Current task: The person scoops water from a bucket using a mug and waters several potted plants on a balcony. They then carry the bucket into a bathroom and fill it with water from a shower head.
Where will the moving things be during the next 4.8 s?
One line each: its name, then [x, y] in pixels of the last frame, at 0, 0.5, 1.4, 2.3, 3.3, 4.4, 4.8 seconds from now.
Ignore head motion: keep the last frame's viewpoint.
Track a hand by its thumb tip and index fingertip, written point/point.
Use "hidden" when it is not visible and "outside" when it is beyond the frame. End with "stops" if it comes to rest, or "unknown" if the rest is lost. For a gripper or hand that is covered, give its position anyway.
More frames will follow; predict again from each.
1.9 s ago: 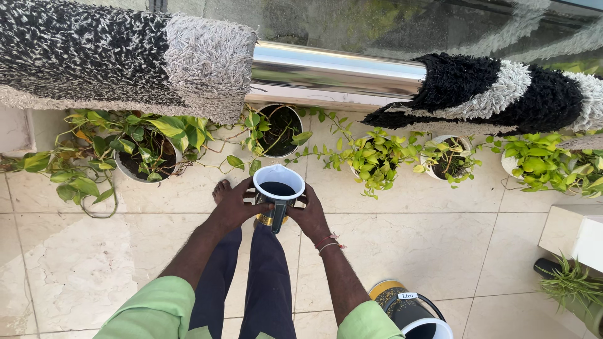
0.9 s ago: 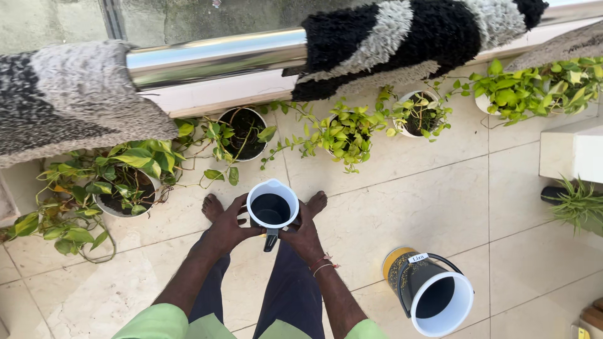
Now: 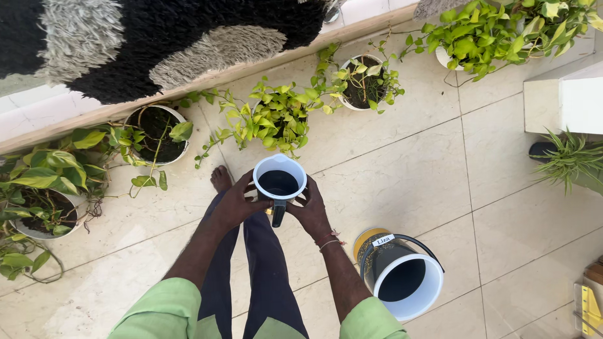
dark grey mug with white rim and gold base: [279, 184] [281, 168] [297, 167] [402, 155] [417, 117] [474, 119] [529, 112]
left hand: [273, 205]/[261, 169] [275, 182]/[267, 152] [288, 189]/[276, 154] [399, 175]/[381, 145] [419, 123]/[401, 102] [471, 138]/[447, 111] [531, 126]/[505, 100]
right hand: [280, 204]/[298, 173] [285, 183]/[299, 160] [299, 190]/[317, 162] [406, 176]/[419, 150] [421, 129]/[427, 114] [486, 137]/[491, 113] [534, 130]/[540, 110]

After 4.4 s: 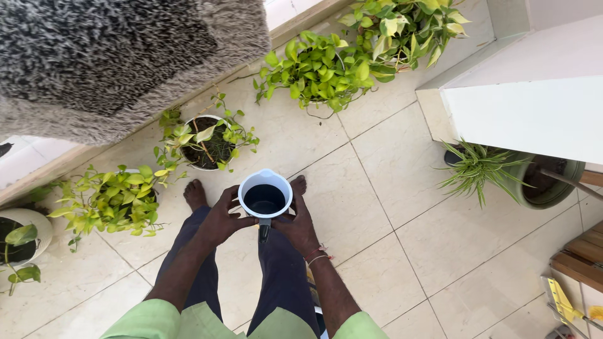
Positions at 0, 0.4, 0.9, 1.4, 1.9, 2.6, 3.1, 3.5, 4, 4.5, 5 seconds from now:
dark grey mug with white rim and gold base: [265, 198] [325, 179] [340, 149] [339, 119] [341, 103] [378, 91] [433, 59] [452, 44] [468, 40] [500, 50] [521, 118]
left hand: [258, 223]/[243, 189] [319, 201]/[302, 168] [337, 169]/[321, 135] [340, 127]/[323, 103] [335, 122]/[320, 92] [373, 106]/[355, 78] [438, 62]/[413, 43] [464, 42]/[432, 27] [471, 55]/[443, 27] [498, 74]/[469, 33] [511, 137]/[501, 84]
right hand: [269, 222]/[286, 186] [328, 202]/[343, 171] [346, 166]/[358, 141] [345, 129]/[355, 111] [343, 123]/[358, 98] [383, 108]/[393, 90] [438, 73]/[445, 56] [456, 58]/[462, 43] [470, 64]/[481, 37] [498, 80]/[517, 47] [508, 150]/[542, 125]

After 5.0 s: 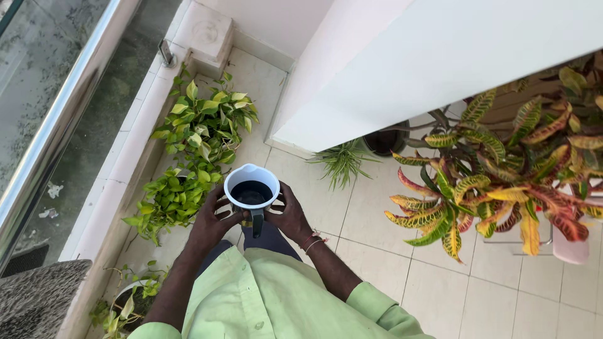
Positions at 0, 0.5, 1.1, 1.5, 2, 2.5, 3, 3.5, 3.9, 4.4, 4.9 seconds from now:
dark grey mug with white rim and gold base: [252, 192] [298, 234] [357, 220] [411, 197] [566, 139] [598, 74] [538, 78] [520, 86] [522, 83] [542, 78] outside
left hand: [246, 215]/[227, 184] [288, 256]/[281, 218] [347, 239]/[338, 202] [402, 213]/[389, 172] [548, 151]/[557, 97] [586, 69]/[578, 42] [541, 66]/[526, 54] [528, 74]/[516, 75] [527, 70]/[514, 73] [537, 70]/[534, 54] [582, 85]/[591, 46]
right hand: [261, 213]/[273, 180] [299, 255]/[319, 227] [357, 241]/[378, 213] [405, 219]/[434, 194] [552, 164]/[584, 155] outside [562, 80]/[550, 85] [537, 90]/[529, 93] [542, 84]/[529, 89] [561, 85]/[568, 74] outside

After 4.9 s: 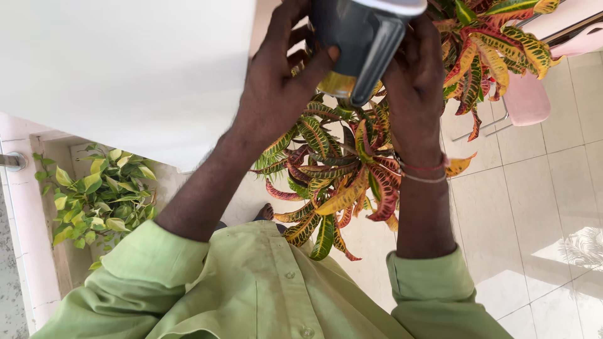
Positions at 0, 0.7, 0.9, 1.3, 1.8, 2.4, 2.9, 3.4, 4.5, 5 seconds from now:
dark grey mug with white rim and gold base: [360, 40] [237, 195] [232, 201] [241, 203] [263, 179] [273, 150] [270, 159] [253, 227] [361, 325] outside
left hand: [332, 55]/[311, 0] [219, 219]/[209, 181] [218, 224]/[209, 190] [231, 218]/[223, 192] [257, 187]/[250, 165] [270, 153]/[261, 136] [262, 170]/[257, 149] [239, 243]/[232, 220] [344, 332]/[357, 297] [371, 334]/[391, 315]
right hand: [383, 56]/[403, 13] [238, 227]/[264, 190] [235, 231]/[255, 200] [243, 223]/[258, 203] [273, 194]/[283, 181] [293, 180]/[299, 167] [288, 187]/[292, 171] [251, 249]/[267, 224] outside/[380, 331] outside

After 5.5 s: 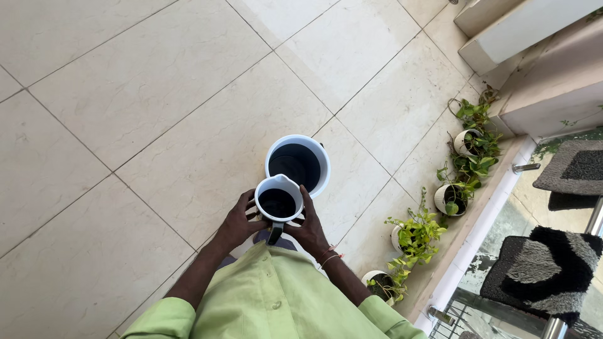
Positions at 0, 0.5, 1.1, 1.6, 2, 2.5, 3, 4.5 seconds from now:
dark grey mug with white rim and gold base: [279, 202] [302, 174] [313, 156] [320, 167] [319, 173] [319, 164] [309, 159] [294, 183]
dark grey bucket with white rim and gold base: [297, 166] [297, 166] [297, 166] [297, 166] [297, 166] [297, 166] [297, 166] [302, 182]
left hand: [270, 223]/[257, 191] [289, 191]/[283, 162] [294, 154]/[309, 137] [303, 165]/[317, 150] [302, 173]/[316, 157] [303, 157]/[319, 147] [295, 148]/[303, 144] [291, 159]/[291, 154]
right hand: [278, 228]/[301, 186] [303, 193]/[311, 168] [300, 168]/[322, 157] [304, 177]/[328, 169] [305, 182]/[328, 177] [304, 168]/[326, 168] [295, 158]/[314, 162] [285, 180]/[285, 189]

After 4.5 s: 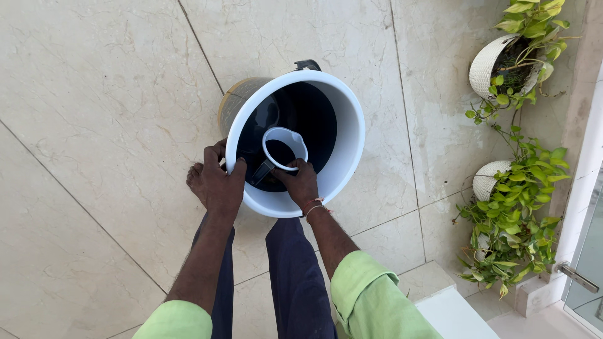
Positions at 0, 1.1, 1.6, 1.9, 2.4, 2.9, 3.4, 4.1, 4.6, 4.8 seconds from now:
dark grey mug with white rim and gold base: [284, 151] hidden [297, 136] [282, 142] [255, 121] [250, 126] [218, 191] outside outside outside
dark grey bucket with white rim and gold base: [290, 141] [322, 144] [297, 137] [264, 128] [258, 131] [262, 133] [232, 201] outside outside outside
left hand: [241, 167]/[227, 156] [299, 177]/[281, 172] [241, 135]/[226, 126] [199, 141]/[183, 117] [207, 157]/[189, 141] [226, 181]/[219, 167] [213, 272]/[205, 252] outside outside outside
right hand: [272, 172]/[287, 173] [289, 135]/[295, 122] [294, 167]/[311, 156] [281, 174]/[294, 164] [255, 145]/[263, 134] [266, 144]/[278, 128] [309, 256]/[328, 223] outside outside outside

